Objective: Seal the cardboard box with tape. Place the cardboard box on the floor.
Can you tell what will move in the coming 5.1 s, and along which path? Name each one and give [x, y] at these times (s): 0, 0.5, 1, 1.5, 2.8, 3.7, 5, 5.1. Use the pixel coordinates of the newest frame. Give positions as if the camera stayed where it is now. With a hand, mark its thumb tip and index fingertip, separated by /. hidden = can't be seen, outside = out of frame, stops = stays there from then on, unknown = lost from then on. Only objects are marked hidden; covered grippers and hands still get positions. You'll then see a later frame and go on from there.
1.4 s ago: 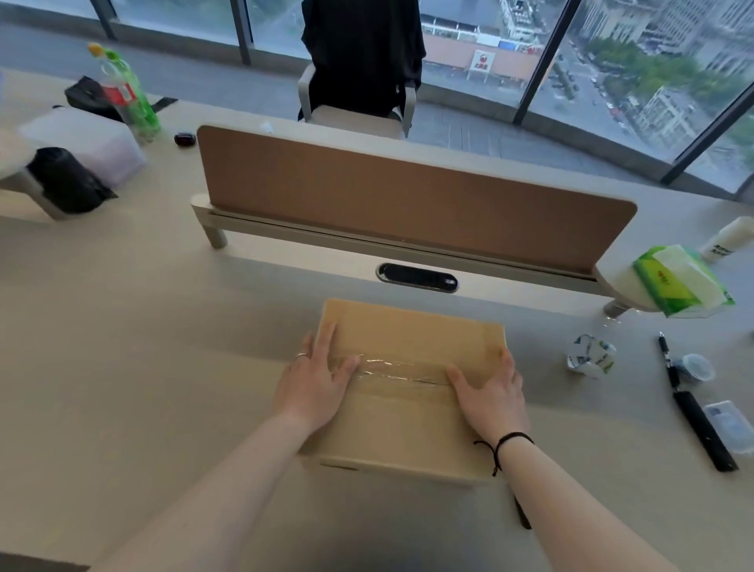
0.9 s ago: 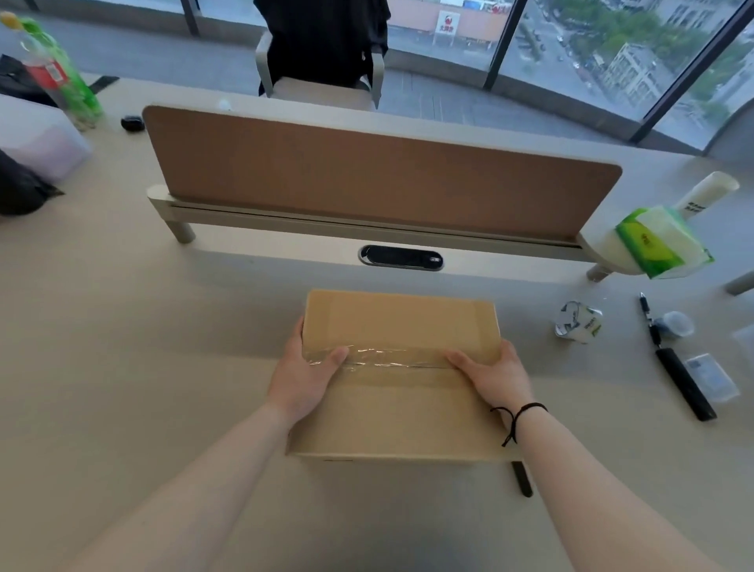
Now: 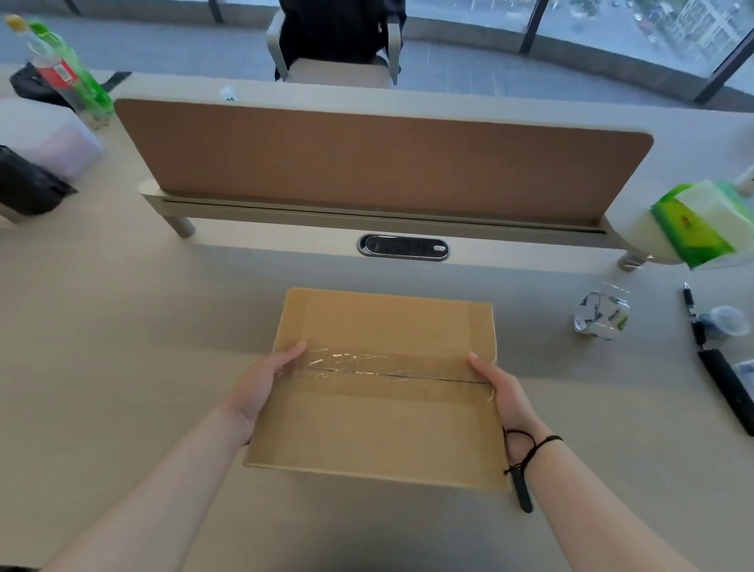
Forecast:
flat taped cardboard box: [384, 384] [396, 408] outside outside hidden hidden hidden hidden
left hand: [309, 348]/[323, 363] [318, 328]/[332, 350] [532, 466]/[512, 469] outside unknown
right hand: [466, 359]/[442, 369] [508, 407]/[471, 406] outside unknown

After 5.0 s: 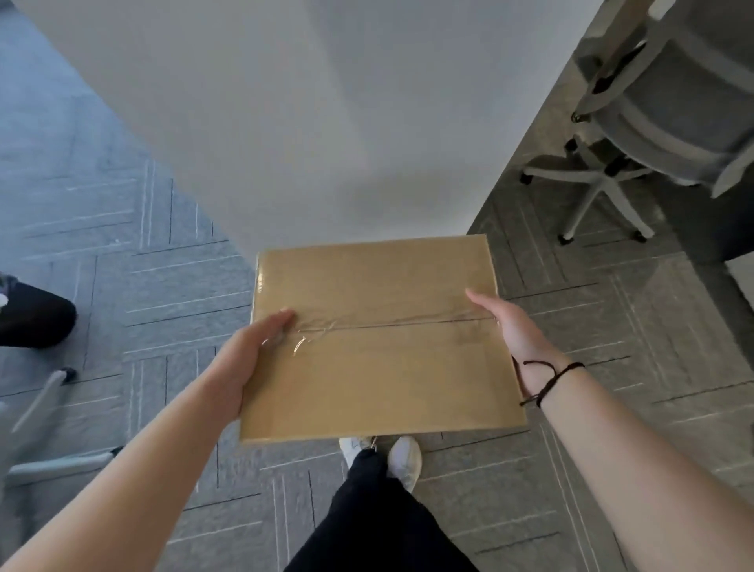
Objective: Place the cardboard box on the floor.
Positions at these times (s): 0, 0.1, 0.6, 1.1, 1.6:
flat taped cardboard box: [379, 336] [380, 313] [369, 295] [370, 307] [373, 310]
left hand: [295, 311]/[303, 331] [305, 293]/[313, 310] [321, 288]/[328, 298] [332, 302]/[335, 311] [335, 306]/[338, 315]
right hand: [466, 281]/[455, 282] [458, 266]/[450, 269] [410, 264]/[406, 269] [407, 281]/[400, 287] [410, 285]/[404, 292]

